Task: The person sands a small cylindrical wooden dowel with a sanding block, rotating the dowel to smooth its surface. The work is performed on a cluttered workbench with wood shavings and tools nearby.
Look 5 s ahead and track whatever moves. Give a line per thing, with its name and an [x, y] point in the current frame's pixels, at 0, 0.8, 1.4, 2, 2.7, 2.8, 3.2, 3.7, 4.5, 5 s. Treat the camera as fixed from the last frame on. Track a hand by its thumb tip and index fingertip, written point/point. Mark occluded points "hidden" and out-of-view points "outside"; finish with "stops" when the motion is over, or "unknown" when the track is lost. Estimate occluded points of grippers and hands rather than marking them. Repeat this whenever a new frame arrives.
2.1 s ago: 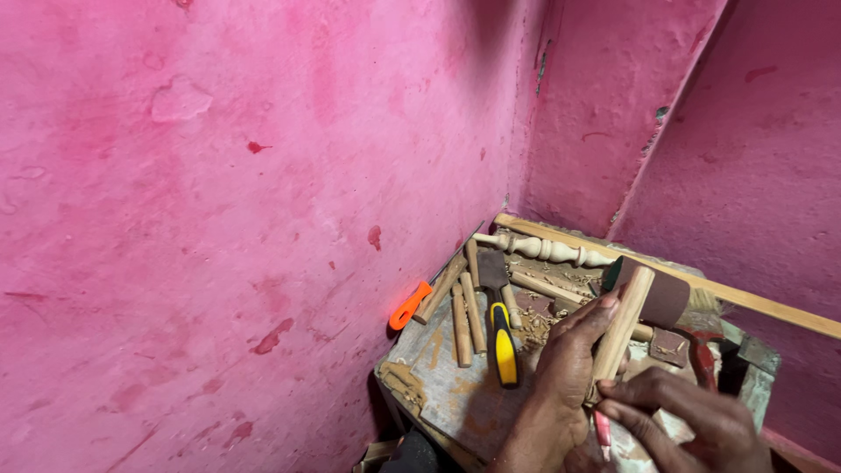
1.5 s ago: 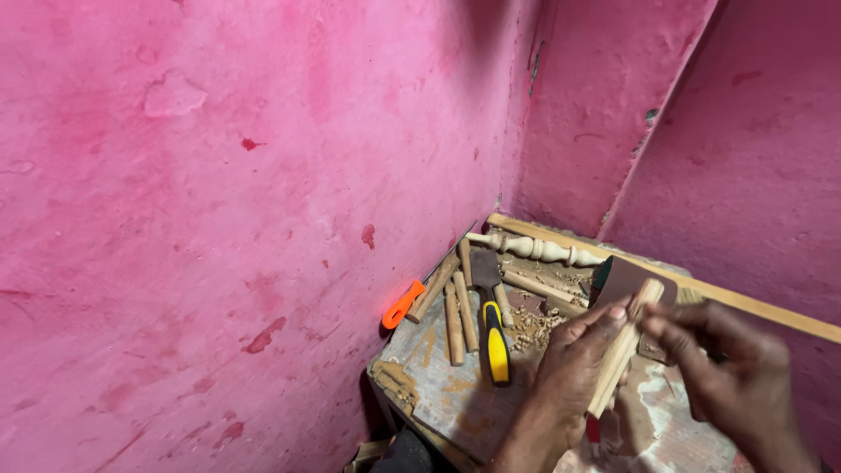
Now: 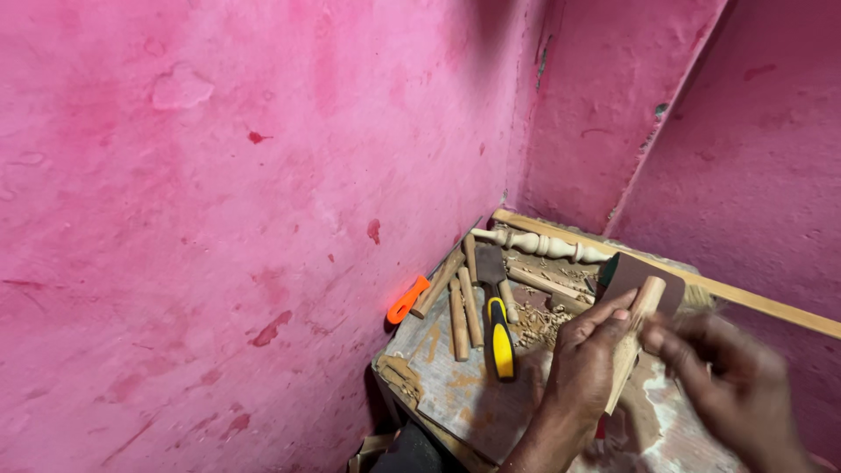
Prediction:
pale cylindrical wooden dowel: [631, 344] [628, 351] [632, 349] [633, 361] [635, 346] [631, 366] [630, 365] [626, 361] [631, 350] [637, 340]
small thin scraper blade: [644, 327] [651, 304] [622, 363] [659, 301] [635, 346] [661, 305] [659, 303] [644, 330] [650, 325] [639, 336]
left hand: [619, 322]/[636, 302] [619, 321]/[640, 297] [622, 312]/[638, 297] [628, 322]/[652, 317] [622, 316]/[644, 307] [625, 319]/[652, 315] [623, 324]/[642, 308] [616, 328]/[636, 305] [612, 327]/[633, 297] [610, 336]/[631, 313]
right hand: [653, 360]/[651, 343] [656, 354]/[652, 340] [642, 366]/[635, 352] [669, 331]/[667, 313] [659, 356]/[654, 338] [672, 335]/[668, 320] [670, 331]/[665, 313] [657, 349]/[652, 332] [665, 344]/[660, 328] [658, 357]/[654, 341]

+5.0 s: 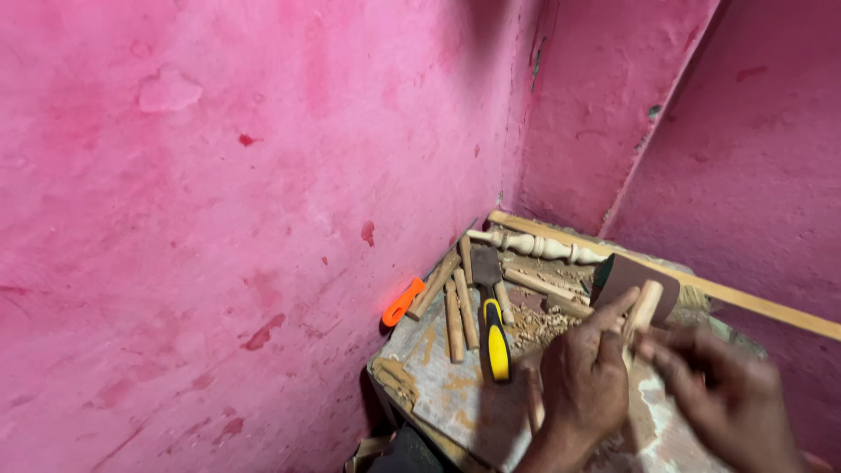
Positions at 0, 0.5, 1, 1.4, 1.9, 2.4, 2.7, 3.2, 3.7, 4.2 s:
pale cylindrical wooden dowel: [631, 342] [616, 340] [613, 345] [611, 345] [613, 329] [633, 346] [629, 349] [626, 351] [624, 364] [630, 364]
small thin scraper blade: [633, 338] [626, 320] [633, 311] [628, 313] [608, 373] [650, 303] [623, 357] [636, 321] [643, 315] [637, 331]
left hand: [604, 338]/[624, 314] [596, 317]/[618, 289] [592, 325]/[613, 298] [592, 329]/[612, 296] [587, 319]/[625, 324] [616, 322]/[640, 306] [608, 326]/[635, 306] [607, 329]/[630, 323] [608, 332]/[634, 337] [616, 334]/[639, 338]
right hand: [652, 358]/[648, 342] [645, 347]/[641, 337] [636, 354]/[632, 337] [638, 351]/[633, 338] [626, 390]/[620, 369] [666, 319]/[664, 312] [641, 365]/[637, 356] [657, 341]/[654, 336] [658, 336]/[651, 325] [657, 342]/[650, 335]

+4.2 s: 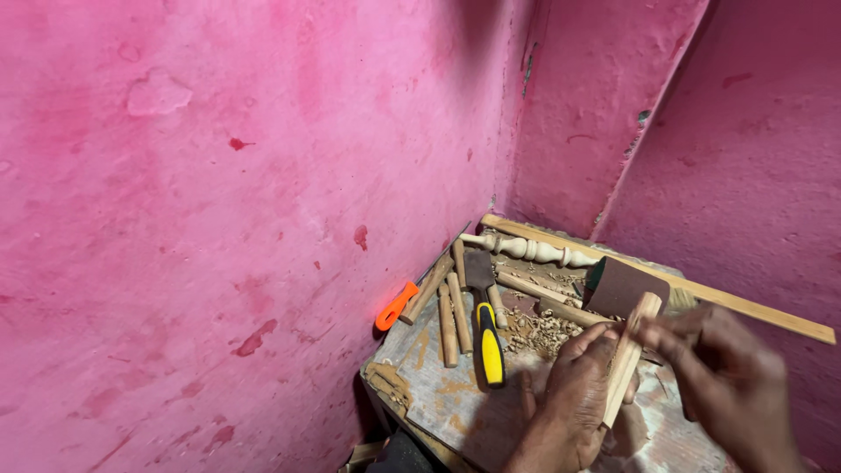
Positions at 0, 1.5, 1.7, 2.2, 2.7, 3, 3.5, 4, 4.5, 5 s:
pale cylindrical wooden dowel: [627, 360] [626, 345] [629, 350] [631, 342] [632, 347] [629, 356] [623, 355] [627, 349] [630, 369] [634, 364]
small thin scraper blade: [635, 327] [635, 320] [640, 326] [622, 359] [631, 342] [634, 339] [619, 360] [638, 319] [655, 294] [653, 310]
left hand: [614, 330]/[637, 334] [611, 321]/[630, 310] [616, 325]/[637, 313] [614, 315]/[638, 304] [614, 315]/[636, 317] [617, 317]/[642, 344] [608, 314]/[630, 338] [618, 322]/[641, 326] [624, 326]/[647, 333] [622, 325]/[649, 340]
right hand: [655, 338]/[647, 332] [648, 346]/[650, 343] [654, 344]/[651, 335] [642, 362]/[639, 350] [647, 359]/[644, 348] [653, 340]/[650, 335] [636, 365]/[636, 356] [654, 346]/[651, 337] [657, 333]/[652, 324] [665, 335]/[663, 330]

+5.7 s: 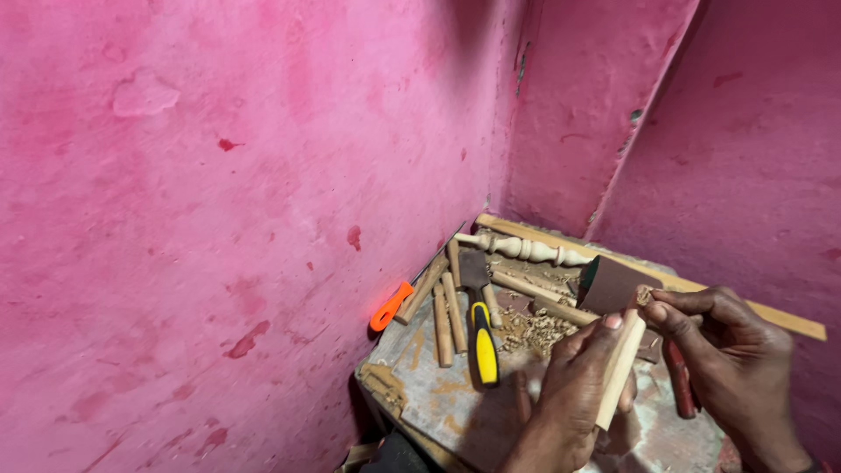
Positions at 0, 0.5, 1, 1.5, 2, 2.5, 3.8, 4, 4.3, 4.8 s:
small thin scraper blade: [649, 298] [642, 308] [612, 345] [619, 340] [650, 295] [643, 311] [616, 351] [632, 313] [617, 361] [629, 324]
left hand: [615, 320]/[639, 339] [613, 325]/[638, 329] [599, 320]/[624, 321] [600, 319]/[624, 323] [617, 331]/[637, 324] [611, 324]/[637, 309] [598, 323]/[616, 342] [604, 327]/[626, 346] [601, 323]/[618, 346] [608, 318]/[630, 335]
right hand: [656, 334]/[650, 327] [658, 321]/[653, 312] [636, 346]/[634, 343] [634, 350]/[631, 340] [653, 333]/[653, 326] [651, 337]/[651, 336] [633, 360]/[633, 347] [643, 349]/[641, 345] [632, 366]/[629, 350] [644, 349]/[640, 340]

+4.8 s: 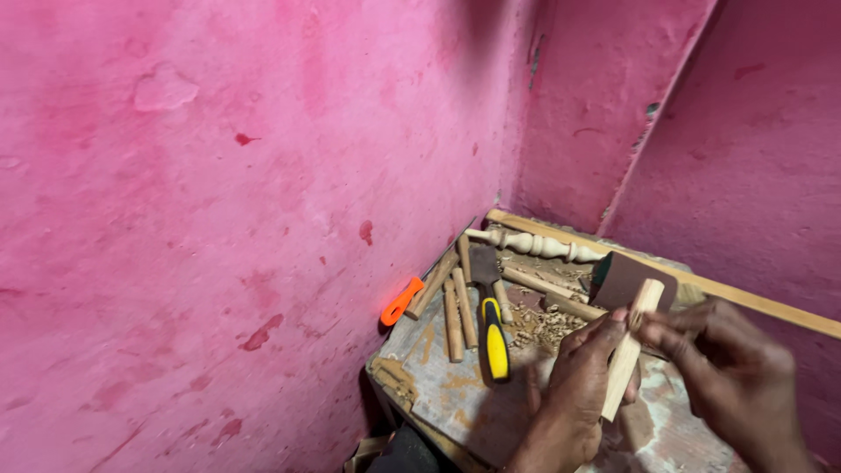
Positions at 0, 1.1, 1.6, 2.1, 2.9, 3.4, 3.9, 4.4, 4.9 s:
pale cylindrical wooden dowel: [629, 349] [624, 349] [625, 345] [631, 352] [625, 357] [623, 371] [627, 374] [634, 371] [627, 346]
small thin scraper blade: [640, 322] [620, 366] [617, 365] [644, 318] [643, 315] [656, 301] [657, 305] [667, 296] [637, 322]
left hand: [618, 316]/[640, 333] [610, 318]/[632, 318] [610, 311]/[633, 310] [621, 318]/[646, 345] [615, 320]/[638, 337] [621, 321]/[647, 337] [630, 323]/[658, 328] [633, 324]/[662, 324] [617, 314]/[643, 313]
right hand: [654, 347]/[650, 338] [656, 339]/[652, 329] [635, 374]/[632, 369] [658, 342]/[652, 337] [656, 335]/[654, 326] [666, 329]/[666, 317] [673, 328]/[673, 319] [681, 309]/[682, 294] [654, 339]/[651, 329]

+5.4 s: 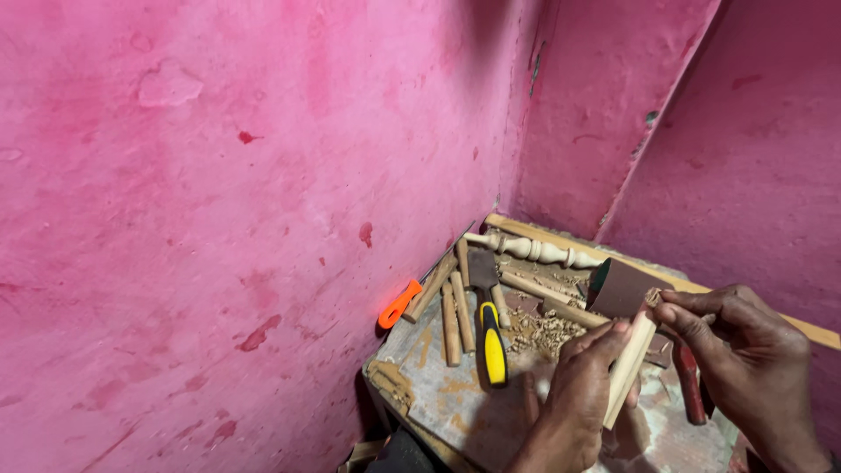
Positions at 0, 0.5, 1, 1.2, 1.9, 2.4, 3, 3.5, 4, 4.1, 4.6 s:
pale cylindrical wooden dowel: [629, 367] [627, 361] [625, 365] [625, 356] [630, 355] [633, 349] [632, 360] [632, 358] [633, 352] [630, 356] [632, 364]
small thin scraper blade: [658, 300] [653, 313] [635, 344] [641, 322] [624, 365] [632, 349] [657, 307] [647, 327] [628, 361] [643, 326] [656, 307]
left hand: [618, 325]/[645, 336] [617, 327]/[644, 340] [615, 333]/[639, 333] [617, 326]/[639, 325] [616, 328]/[639, 318] [615, 328]/[638, 319] [618, 332]/[641, 332] [619, 336]/[645, 320] [614, 336]/[636, 319] [614, 336]/[641, 320] [617, 338]/[646, 331]
right hand: [669, 318]/[665, 309] [669, 337]/[669, 325] [652, 354]/[652, 344] [655, 352]/[652, 341] [649, 380]/[644, 360] [649, 365]/[646, 348] [672, 328]/[669, 316] [663, 343]/[658, 331] [649, 374]/[646, 350] [659, 347]/[656, 337] [671, 328]/[670, 321]

